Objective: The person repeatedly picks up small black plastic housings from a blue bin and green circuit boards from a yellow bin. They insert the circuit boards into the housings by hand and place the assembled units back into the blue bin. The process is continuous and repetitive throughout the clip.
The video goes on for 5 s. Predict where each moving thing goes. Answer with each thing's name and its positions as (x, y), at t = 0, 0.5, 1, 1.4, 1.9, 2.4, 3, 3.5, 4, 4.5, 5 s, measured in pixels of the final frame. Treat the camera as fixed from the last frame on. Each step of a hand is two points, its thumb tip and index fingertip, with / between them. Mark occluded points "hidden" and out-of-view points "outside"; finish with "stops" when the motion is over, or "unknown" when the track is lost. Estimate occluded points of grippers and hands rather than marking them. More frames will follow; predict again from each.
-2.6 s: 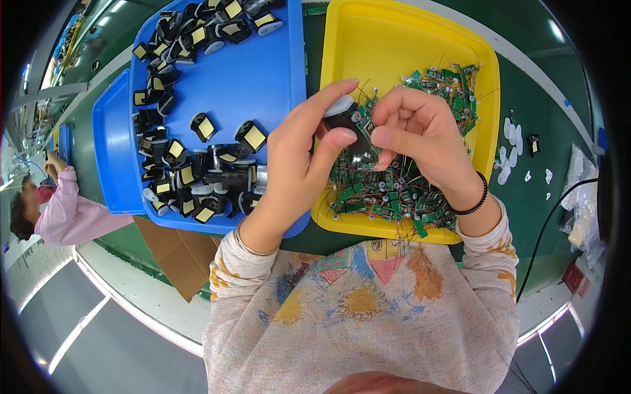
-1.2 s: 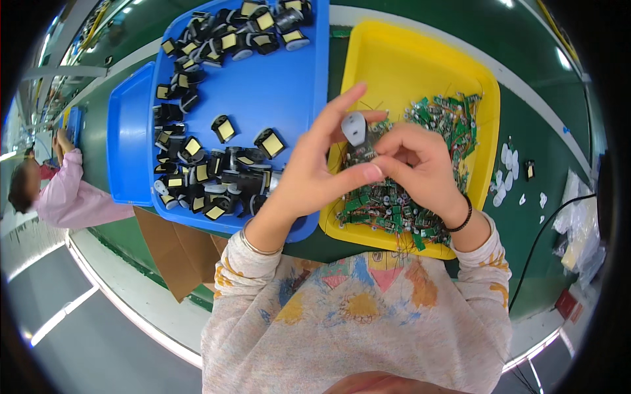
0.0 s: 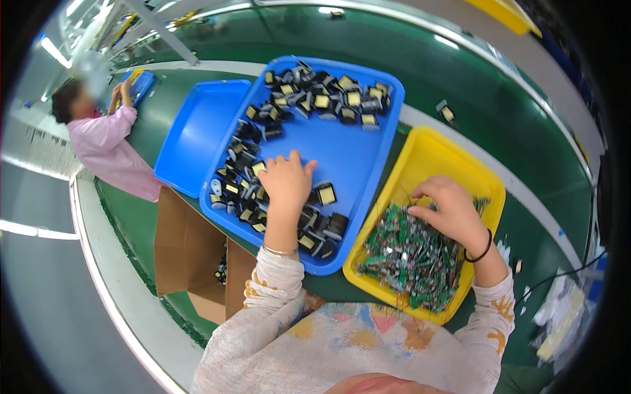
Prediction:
black plastic housing with grey cap: hidden (376, 168) (388, 180) (412, 192) (418, 194) (419, 195) (418, 201) (421, 196) (403, 204) (401, 206) (406, 200)
green circuit board with wires: hidden hidden hidden (430, 205) (416, 217) (411, 223) (402, 228) (408, 217) (398, 212) (398, 213) (407, 216)
left hand: (312, 163)/(295, 162) (372, 176)/(359, 164) (383, 194)/(377, 170) (401, 214)/(401, 194) (401, 220)/(403, 200) (397, 219)/(400, 200) (392, 215)/(400, 206) (400, 226)/(400, 207) (395, 230)/(383, 217) (395, 234)/(377, 219) (392, 220)/(391, 198)
right hand: (420, 201)/(425, 192) (410, 219)/(418, 209) (395, 238)/(410, 226) (440, 208)/(439, 204) (414, 223)/(425, 220) (410, 228)/(418, 227) (402, 232)/(410, 230) (414, 219)/(417, 213) (407, 229)/(407, 221) (405, 229)/(408, 223) (410, 223)/(411, 216)

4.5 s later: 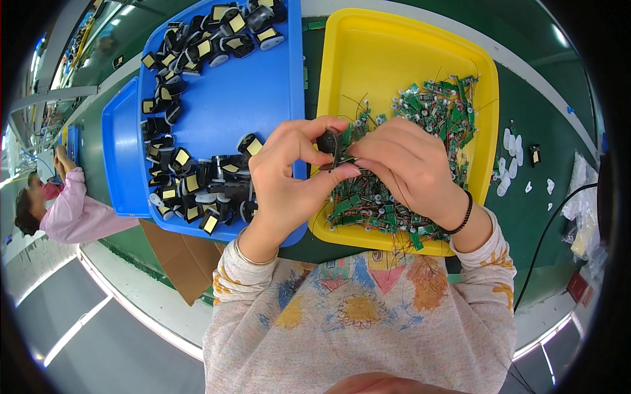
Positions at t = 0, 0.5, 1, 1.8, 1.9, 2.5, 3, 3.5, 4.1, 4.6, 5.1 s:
black plastic housing with grey cap: (330, 143) (340, 127) (343, 144) (344, 146) (344, 146) (346, 134) (346, 141) (142, 39) stops
green circuit board with wires: (343, 143) (359, 141) (363, 157) (362, 160) (362, 160) (356, 152) (357, 156) hidden hidden hidden hidden
black plastic housing with grey cap: (250, 146) (250, 146) (250, 146) (250, 146) (250, 146) (250, 146) (250, 146) (258, 140) (332, 104) (350, 113) (354, 127)
green circuit board with wires: hidden hidden hidden hidden hidden hidden hidden hidden hidden (381, 126) (375, 150)
left hand: (354, 171)/(314, 165) (343, 152)/(325, 125) (337, 146)/(338, 117) (352, 163)/(342, 121) (353, 163)/(342, 120) (351, 157)/(345, 112) (345, 163)/(339, 114) (249, 151)/(246, 143) (339, 134)/(321, 111) (357, 149)/(347, 118) (363, 169)/(348, 137)
right hand: (364, 161)/(363, 153) (368, 150)/(367, 138) (370, 164)/(367, 150) (370, 167)/(365, 160) (370, 166)/(365, 160) (364, 162)/(368, 153) (362, 160)/(361, 148) outside (366, 177)/(367, 164) (371, 137)/(374, 111) (371, 155)/(384, 148)

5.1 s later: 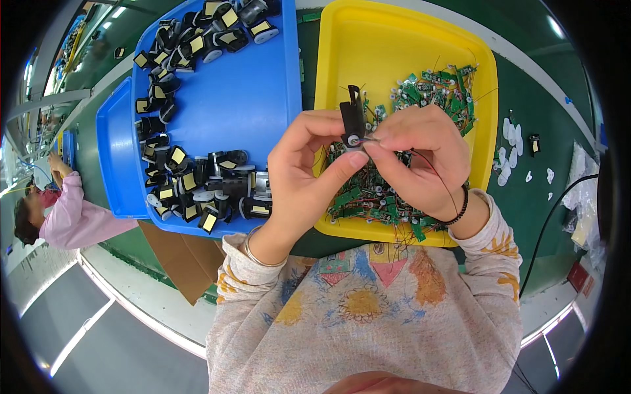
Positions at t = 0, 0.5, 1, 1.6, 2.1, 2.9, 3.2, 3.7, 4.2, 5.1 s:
black plastic housing with grey cap: (353, 118) (357, 119) (356, 120) (361, 124) (354, 131) (326, 140) (345, 137) (342, 136) (340, 138) (342, 127)
green circuit board with wires: (375, 141) (385, 160) (383, 161) (384, 165) (374, 164) (360, 142) (369, 137) (364, 145) (361, 152) (355, 151)
left hand: (363, 160)/(347, 128) (355, 155)/(344, 128) (351, 155)/(343, 130) (354, 158)/(345, 133) (341, 162)/(338, 138) (305, 126)/(314, 100) (340, 138)/(339, 108) (343, 138)/(337, 108) (346, 145)/(337, 110) (345, 152)/(341, 102)
right hand: (371, 146)/(385, 138) (369, 151)/(381, 151) (367, 153)/(378, 152) (368, 159)/(377, 156) (357, 166)/(366, 147) (368, 147)/(367, 134) (374, 137)/(371, 124) (371, 146)/(370, 134) (368, 151)/(366, 153) (362, 156)/(369, 146)

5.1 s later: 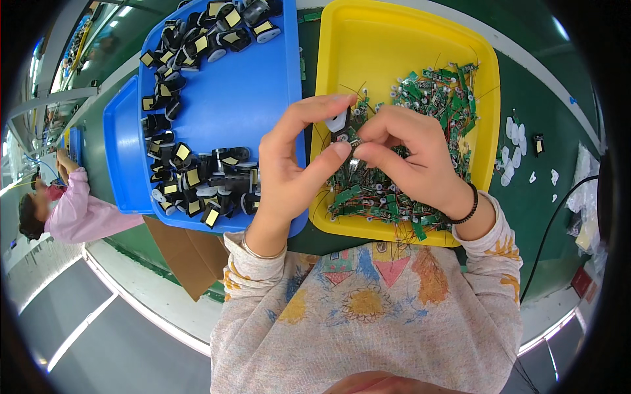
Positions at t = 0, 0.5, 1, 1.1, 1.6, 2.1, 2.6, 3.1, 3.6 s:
black plastic housing with grey cap: (340, 124) (326, 141) (325, 136) (322, 108) outside (129, 50) stops
green circuit board with wires: (353, 148) (345, 150) (341, 135) (339, 125) hidden hidden hidden hidden hidden
black plastic housing with grey cap: (233, 157) (233, 157) (233, 157) (233, 157) (260, 128) (310, 84) (317, 90) (349, 103) (337, 106)
green circuit board with wires: hidden hidden hidden hidden hidden hidden hidden (374, 99) (376, 139)
left hand: (343, 149)/(338, 99) (369, 170)/(351, 105) (362, 164)/(340, 101) (342, 150)/(304, 89) (247, 153)/(232, 158) (317, 102)/(300, 70) (319, 105)/(312, 90) (348, 141)/(344, 108) (345, 145)/(331, 120)
right hand: (360, 152)/(367, 142) (353, 164)/(357, 154) (349, 163)/(353, 153) (355, 131)/(359, 122) outside (399, 166)/(390, 161) (391, 174)/(387, 169) (384, 102)/(378, 84) (368, 142)/(384, 135)

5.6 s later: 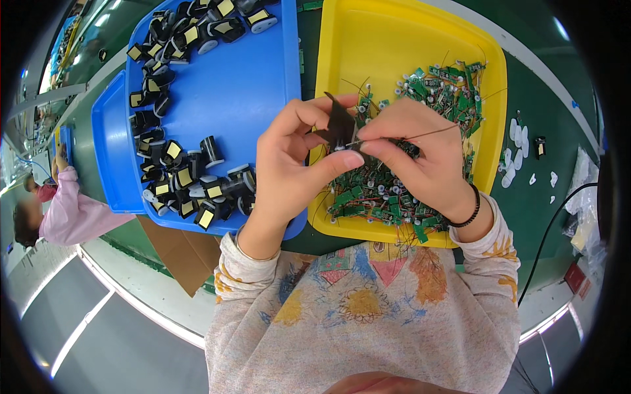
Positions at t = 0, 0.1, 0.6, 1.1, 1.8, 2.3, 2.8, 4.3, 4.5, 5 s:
black plastic housing with grey cap: (339, 123) (339, 128) (332, 135) (332, 147) (323, 125) (348, 123) (347, 121) (345, 118) (346, 123) outside
green circuit board with wires: (356, 141) (356, 140) (350, 135) (351, 145) (363, 145) (374, 137) (369, 141) (355, 141) (362, 140) hidden
left hand: (360, 161)/(333, 119) (361, 162)/(332, 110) (353, 152)/(337, 107) (354, 159)/(334, 117) (326, 138)/(310, 99) (356, 147)/(336, 96) (351, 146)/(334, 98) (344, 145)/(345, 106) (339, 146)/(339, 108) (209, 169)/(198, 125)
right hand: (370, 144)/(369, 134) (369, 146)/(368, 137) (368, 146)/(366, 138) (366, 154)/(365, 145) (373, 153)/(366, 129) (381, 136)/(378, 127) (372, 141)/(370, 135) (365, 153)/(372, 140) (368, 153)/(371, 139) outside

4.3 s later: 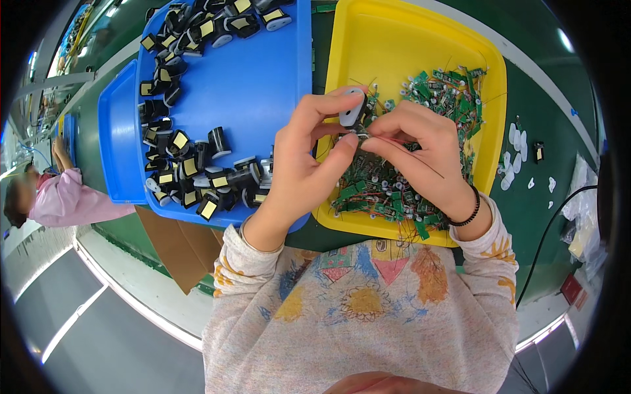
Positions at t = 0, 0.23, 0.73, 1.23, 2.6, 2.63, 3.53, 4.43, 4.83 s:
black plastic housing with grey cap: (354, 111) (355, 116) outside (133, 26) stops
black plastic housing with grey cap: hidden hidden hidden (258, 123) (366, 105) (363, 102) (364, 102) (369, 114) (362, 117)
green circuit board with wires: hidden hidden hidden hidden (393, 114) (394, 110) (393, 131) (378, 140) (372, 135)
left hand: (352, 138)/(354, 100) (347, 139)/(349, 102) (216, 159)/(209, 114) (261, 131)/(251, 123) (360, 122)/(358, 104) (359, 118)/(356, 100) (368, 140)/(358, 111) (359, 147)/(354, 120) (375, 153)/(349, 126)
right hand: (372, 146)/(379, 134) (375, 145)/(378, 132) outside (396, 89)/(404, 78) (390, 120)/(391, 108) (391, 118)/(392, 104) (386, 134)/(395, 127) (378, 147)/(383, 133) (376, 142)/(381, 130)

